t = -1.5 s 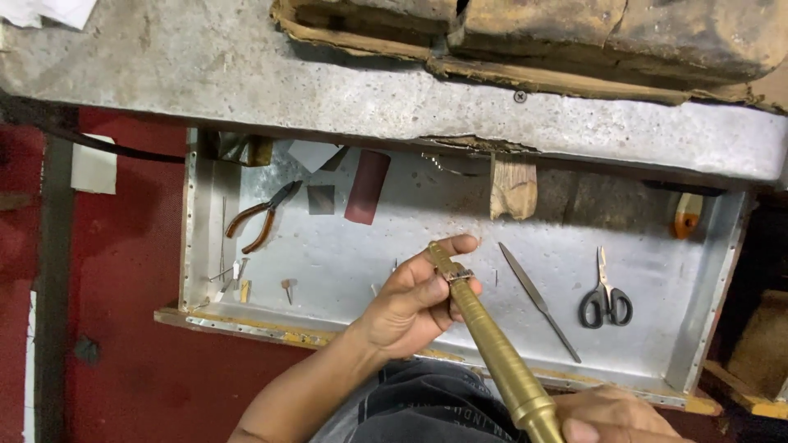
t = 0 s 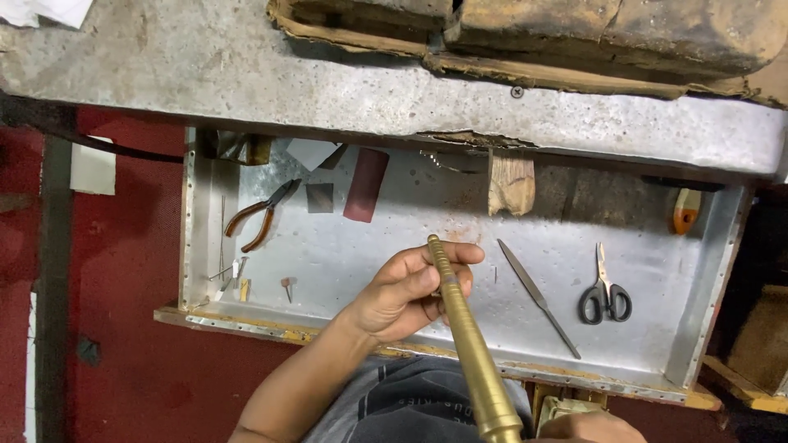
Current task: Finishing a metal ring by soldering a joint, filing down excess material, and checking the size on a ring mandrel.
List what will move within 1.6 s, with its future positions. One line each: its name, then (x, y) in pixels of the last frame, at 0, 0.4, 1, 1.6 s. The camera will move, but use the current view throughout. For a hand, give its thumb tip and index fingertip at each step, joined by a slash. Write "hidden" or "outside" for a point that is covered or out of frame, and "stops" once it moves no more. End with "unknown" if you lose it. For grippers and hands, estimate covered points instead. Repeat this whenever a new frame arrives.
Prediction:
brass ring mandrel: (473, 347) (481, 334) (510, 323) (659, 258)
small silver ring: (448, 281) (439, 270) (468, 293) hidden
left hand: (435, 271)/(476, 253) (431, 270)/(458, 263) (464, 299)/(469, 278) (388, 234)/(381, 235)
right hand: outside (540, 436)/(539, 366) (546, 367)/(545, 326) (652, 283)/(680, 287)

